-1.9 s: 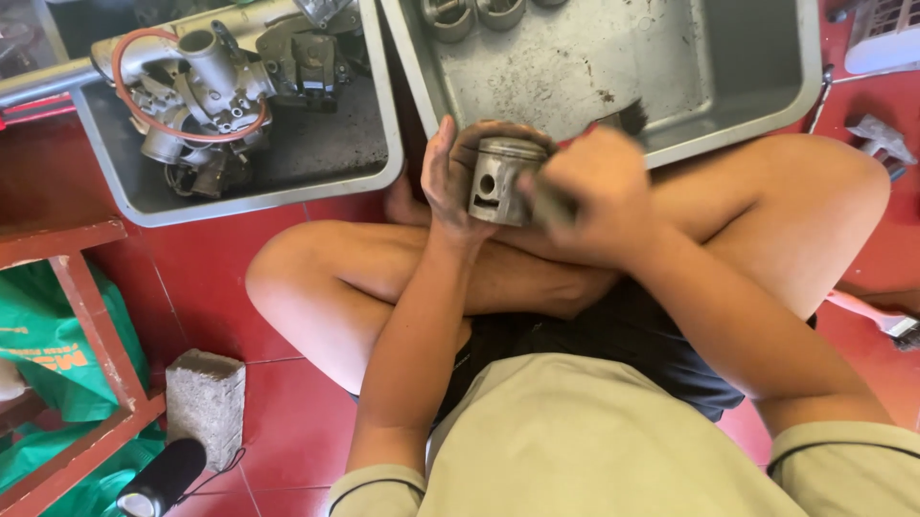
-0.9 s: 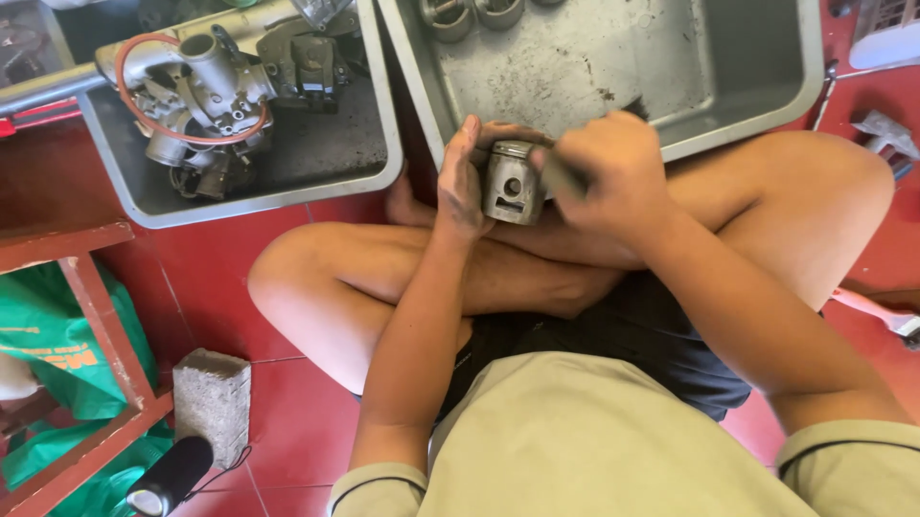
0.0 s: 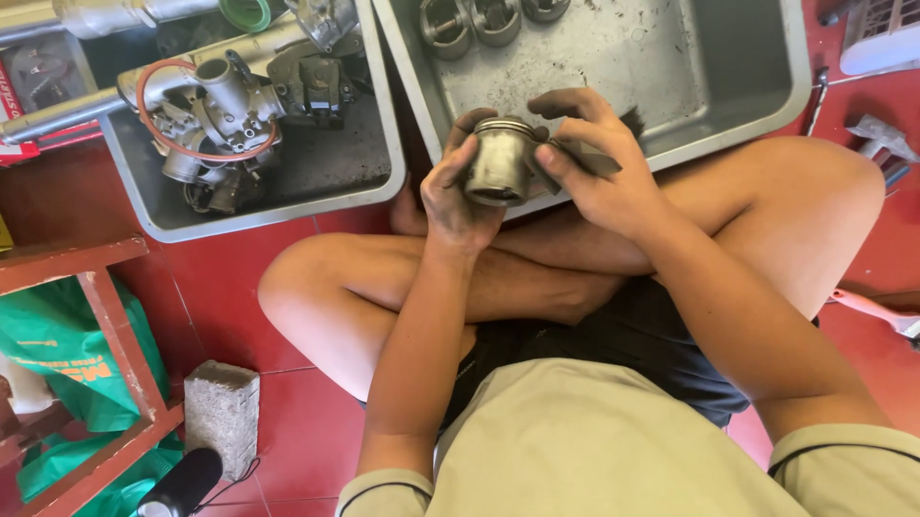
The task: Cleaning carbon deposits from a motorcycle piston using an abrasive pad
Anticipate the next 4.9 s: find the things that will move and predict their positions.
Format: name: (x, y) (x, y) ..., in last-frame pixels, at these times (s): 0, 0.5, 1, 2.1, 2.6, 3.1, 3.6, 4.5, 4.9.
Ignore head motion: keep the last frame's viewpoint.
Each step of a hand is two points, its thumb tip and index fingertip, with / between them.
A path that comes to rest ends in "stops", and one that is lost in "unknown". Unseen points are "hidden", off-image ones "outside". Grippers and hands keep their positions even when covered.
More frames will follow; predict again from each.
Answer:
metal motorcycle piston: (500, 162) (492, 173) (485, 159) (501, 187) stops
dark abrasive pad: (578, 161) (542, 273) (619, 131) (539, 228) (545, 204) (555, 190) (540, 224) (543, 211) (556, 194)
left hand: (473, 140)/(489, 108) (432, 139)/(499, 129) (419, 141)/(477, 105) (438, 152)/(503, 136) (437, 155)/(499, 138) (444, 156)/(505, 135) (444, 155)/(509, 135) (445, 155)/(509, 133) (441, 159)/(498, 141)
right hand: (536, 157)/(550, 169) (504, 259)/(514, 255) (588, 108)/(594, 145) (524, 213)/(545, 208) (532, 192)/(550, 197) (535, 148)/(564, 185) (517, 197)/(556, 206) (516, 182)/(556, 197) (528, 169)/(562, 186)

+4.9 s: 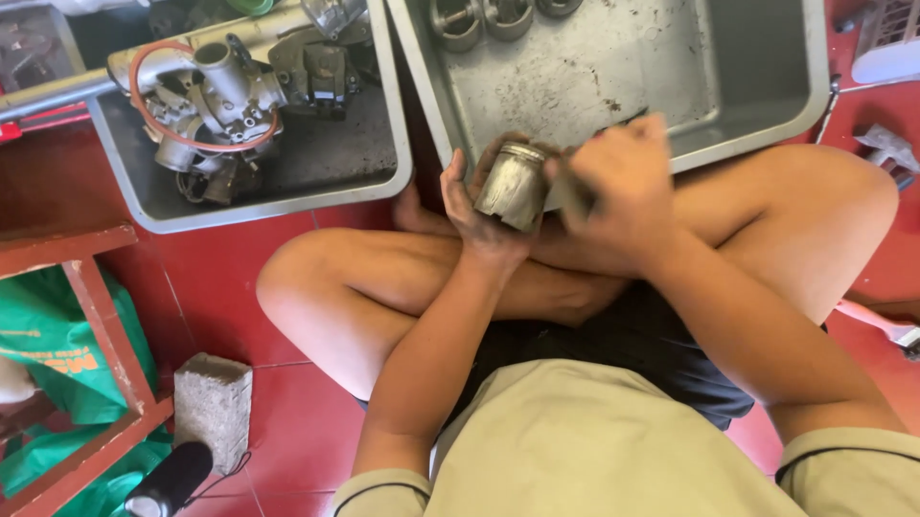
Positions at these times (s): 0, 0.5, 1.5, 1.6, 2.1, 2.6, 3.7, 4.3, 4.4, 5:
metal motorcycle piston: (513, 185) (519, 190) (533, 183) (532, 186) (526, 192) (529, 194) (503, 179) (507, 158) (512, 161) (521, 164)
dark abrasive pad: (572, 192) (574, 193) (554, 232) (565, 206) (574, 180) (578, 179) (584, 159) (600, 158) (593, 160) (578, 179)
left hand: (451, 152)/(510, 135) (463, 156)/(526, 142) (540, 197)/(545, 124) (541, 197)/(540, 122) (504, 188)/(523, 124) (498, 186)/(528, 127) (416, 141)/(491, 133) (445, 134)/(511, 109) (479, 142)/(516, 111) (475, 135)/(523, 106)
right hand: (544, 165)/(578, 184) (543, 168)/(584, 188) (538, 224)/(570, 215) (557, 202)/(577, 191) (552, 180)/(578, 178) (555, 160)/(591, 182) (568, 135)/(597, 165) (563, 147)/(574, 164) (558, 147)/(573, 155) (535, 172)/(558, 179)

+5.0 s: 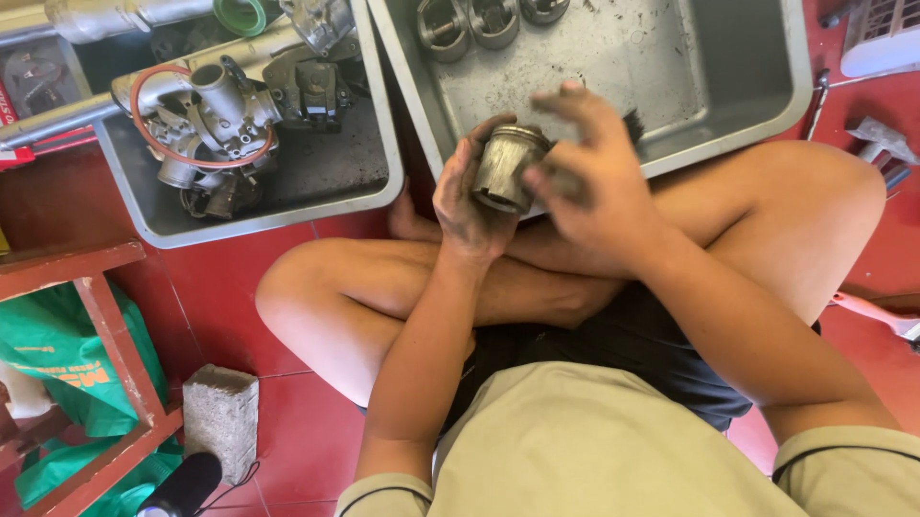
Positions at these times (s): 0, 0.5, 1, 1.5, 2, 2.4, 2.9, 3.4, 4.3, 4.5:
metal motorcycle piston: (507, 169) (509, 188) (508, 189) (505, 186) (497, 186) (490, 183) (485, 185) (488, 190) stops
dark abrasive pad: (562, 182) (556, 182) (571, 178) (568, 168) (547, 209) (533, 238) (527, 239) (523, 254) (548, 204) (543, 210)
left hand: (462, 143)/(508, 113) (490, 167)/(513, 134) (484, 165)/(511, 135) (477, 164)/(503, 134) (470, 166)/(503, 136) (449, 164)/(489, 133) (450, 171)/(486, 144) (451, 171)/(491, 141) stops
right hand: (519, 177)/(543, 183) (530, 166)/(562, 174) (538, 163)/(577, 174) (545, 149)/(583, 165) (517, 189)/(543, 191) (500, 206)/(531, 207) (494, 211)/(517, 209) (497, 223)/(529, 223) (519, 170)/(547, 182) (520, 179)/(547, 189)

